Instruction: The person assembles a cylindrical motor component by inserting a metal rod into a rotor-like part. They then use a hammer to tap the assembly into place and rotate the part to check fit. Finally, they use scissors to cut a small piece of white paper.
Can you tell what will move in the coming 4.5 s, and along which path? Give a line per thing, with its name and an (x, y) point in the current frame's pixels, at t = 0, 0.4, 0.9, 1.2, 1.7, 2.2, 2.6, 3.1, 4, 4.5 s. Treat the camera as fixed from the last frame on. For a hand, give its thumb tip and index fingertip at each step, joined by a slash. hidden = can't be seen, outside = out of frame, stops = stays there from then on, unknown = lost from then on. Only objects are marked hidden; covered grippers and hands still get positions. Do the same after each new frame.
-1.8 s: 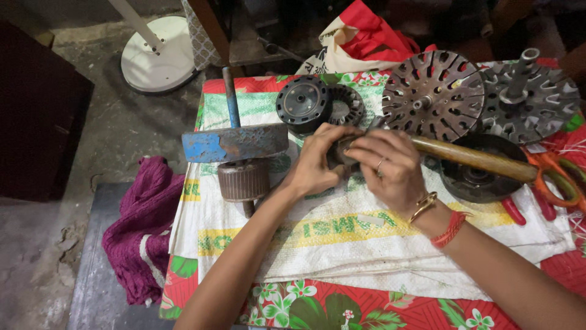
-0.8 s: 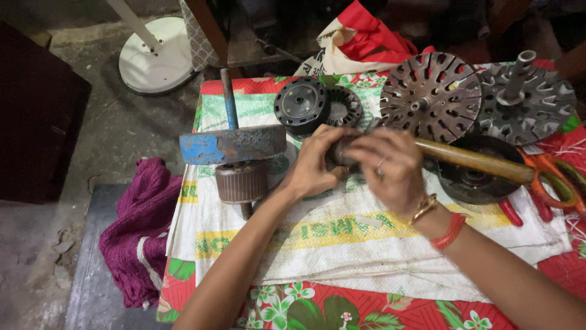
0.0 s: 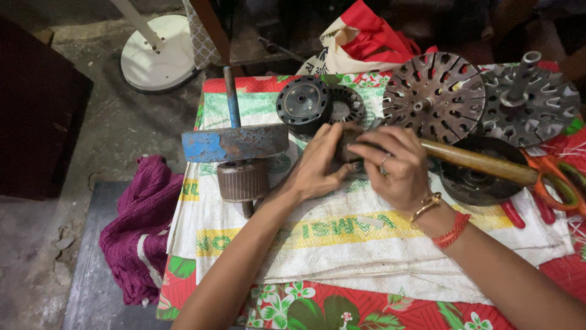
small metal rotor with shaft: (348, 149) (350, 154) (347, 154) (344, 154) (344, 154) (347, 151) (346, 152) (346, 153) (335, 149) (362, 159)
dark strip of sandpaper: hidden hidden hidden hidden hidden hidden hidden hidden (380, 170) (398, 183)
left hand: (351, 169)/(357, 129) (352, 181)/(356, 138) (348, 172)/(356, 140) (350, 173)/(355, 136) (346, 173)/(356, 136) (354, 170)/(353, 131) (361, 173)/(353, 127) (356, 177)/(358, 132) (355, 153)/(339, 123) (375, 182)/(348, 115)
right hand: (367, 157)/(353, 147) (369, 160)/(356, 155) (362, 163)/(350, 159) (362, 160)/(351, 159) (361, 165)/(347, 161) (370, 157)/(356, 152) (373, 152)/(358, 145) (365, 164)/(353, 158) (382, 172)/(384, 163) (360, 178)/(365, 128)

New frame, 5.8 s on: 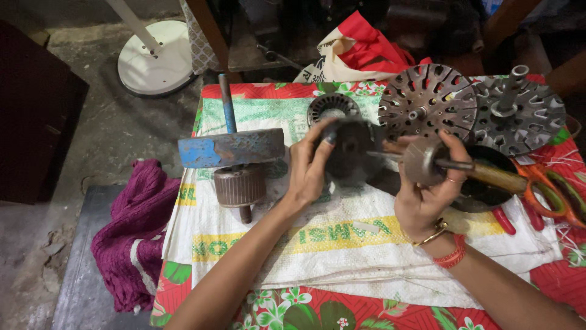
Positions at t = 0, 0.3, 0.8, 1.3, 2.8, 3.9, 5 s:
small metal rotor with shaft: (424, 161) (383, 157) (377, 159) (415, 142) (353, 167) (348, 158) (351, 161)
black slotted motor end cover: (352, 149) (351, 168) (351, 168) (350, 174) stops
hammer with wooden handle: (472, 169) (472, 169) (472, 169) (472, 169) (472, 169) (445, 169) (409, 146)
left hand: (329, 141)/(334, 120) (337, 142)/(345, 132) (340, 144)/(345, 136) (332, 144)/(337, 141) (357, 207)/(354, 138) (344, 175)/(342, 160) (343, 180)/(348, 162)
right hand: (395, 159)/(437, 135) (371, 164)/(390, 135) (374, 165)/(381, 133) (394, 152)/(415, 125) (358, 175)/(362, 160) (401, 163)/(391, 136) (406, 139)/(417, 118)

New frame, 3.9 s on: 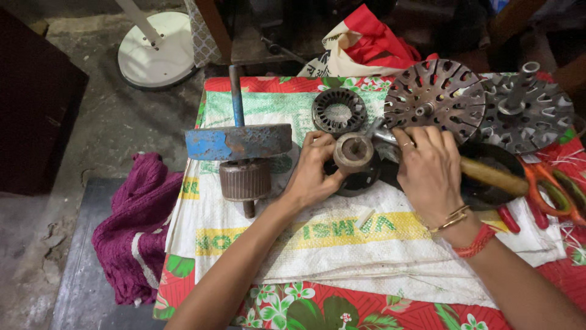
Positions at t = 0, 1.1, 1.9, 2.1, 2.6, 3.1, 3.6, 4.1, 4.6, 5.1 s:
small metal rotor with shaft: (353, 152) (356, 156) (347, 164) (344, 156) (341, 155) (337, 154) (334, 150) (335, 147) (339, 153) (354, 158)
black slotted motor end cover: (354, 171) (356, 172) (347, 173) (346, 170) (345, 167) (342, 158) (338, 154) (340, 152) (341, 156) (354, 153)
hammer with wooden handle: (455, 163) (426, 138) (418, 171) (413, 169) (429, 154) (431, 157) (432, 149) (435, 155) (435, 175) (434, 195)
left hand: (349, 170)/(347, 154) (347, 175)/(353, 156) (353, 193)/(344, 132) (354, 193)/(339, 123) (360, 192)/(339, 123) (362, 185)/(321, 112) (361, 181)/(318, 109) (361, 178)/(322, 108) (358, 185)/(322, 112) (351, 174)/(361, 160)
right hand: (406, 158)/(397, 131) (413, 134)/(425, 112) (381, 164)/(371, 143) (373, 160)/(372, 133) (398, 153)/(398, 123) (395, 153)/(392, 123) (391, 143)/(394, 112) (401, 139)/(404, 118) (334, 176)/(330, 135) (348, 169)/(356, 138)

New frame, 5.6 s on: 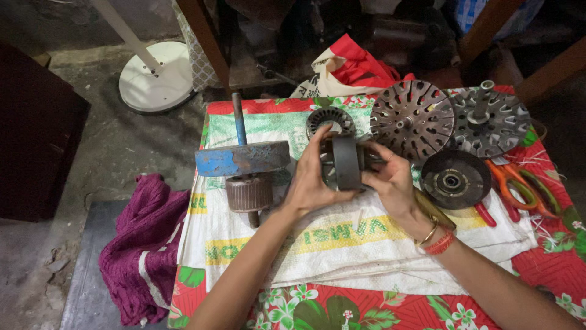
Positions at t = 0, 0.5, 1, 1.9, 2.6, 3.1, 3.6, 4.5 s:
small metal rotor with shaft: (366, 161) (366, 168) (374, 163) (377, 162) (337, 149) (334, 146) (339, 148) (332, 142)
black slotted motor end cover: (345, 163) (342, 166) (353, 161) (358, 160) (338, 154) (335, 152) (340, 153) (333, 146)
hammer with wooden handle: (419, 198) (419, 198) (419, 198) (419, 198) (419, 198) (401, 179) (419, 155) (390, 177)
left hand: (358, 193)/(330, 119) (350, 197)/(344, 134) (351, 195)/(326, 120) (353, 189)/(343, 125) (353, 179)/(322, 122) (351, 177)/(319, 122) (352, 180)/(319, 118) (347, 172)/(315, 119)
right hand: (357, 174)/(358, 147) (354, 183)/(355, 151) (364, 174)/(364, 146) (370, 169)/(365, 147) (389, 170)/(398, 158) (377, 183)/(394, 169) (402, 147)/(415, 133) (380, 177)/(386, 156)

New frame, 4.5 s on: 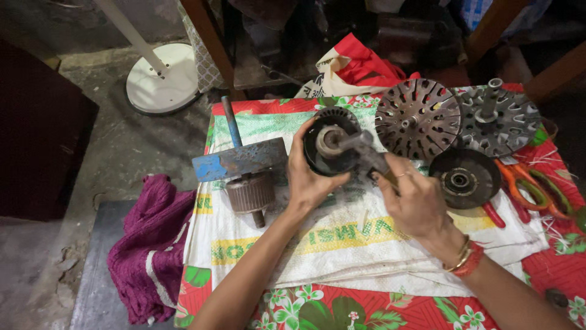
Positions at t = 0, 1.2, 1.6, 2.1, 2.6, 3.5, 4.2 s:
small metal rotor with shaft: (331, 141) (335, 143) (343, 148) (351, 157) (350, 158) (347, 156) (344, 151)
black slotted motor end cover: (332, 146) (336, 148) (340, 148) (345, 158) (345, 158) (346, 158) (343, 155)
hammer with wooden handle: (389, 176) (390, 174) (416, 173) (413, 176) (415, 169) (426, 168) (427, 164)
left hand: (348, 172)/(314, 118) (351, 176)/(318, 119) (346, 177)/(331, 123) (356, 183)/(339, 130) (356, 197)/(334, 128) (356, 188)/(333, 131) (354, 181)/(330, 128)
right hand: (381, 177)/(386, 155) (383, 179)/(386, 159) (401, 169)/(414, 151) (398, 176)/(400, 151) (398, 168)/(404, 146) (419, 170)/(417, 138) (418, 166)/(421, 137)

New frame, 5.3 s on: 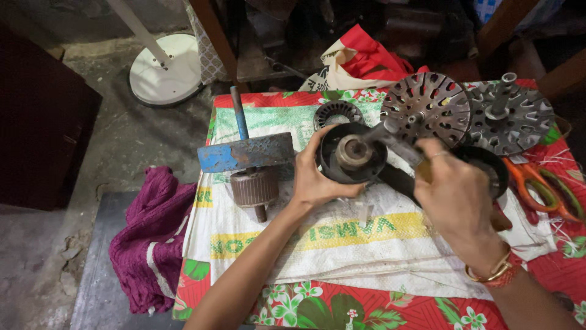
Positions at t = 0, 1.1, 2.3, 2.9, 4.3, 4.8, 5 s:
hammer with wooden handle: (428, 171) (425, 159) (442, 151) (436, 155) (426, 162) (419, 160) (436, 156)
right hand: (420, 175)/(421, 144) (425, 162)/(418, 131) (440, 143)/(446, 117) (428, 147)/(433, 122) (427, 151)/(425, 126) (421, 162)/(413, 135) (429, 153)/(434, 128)

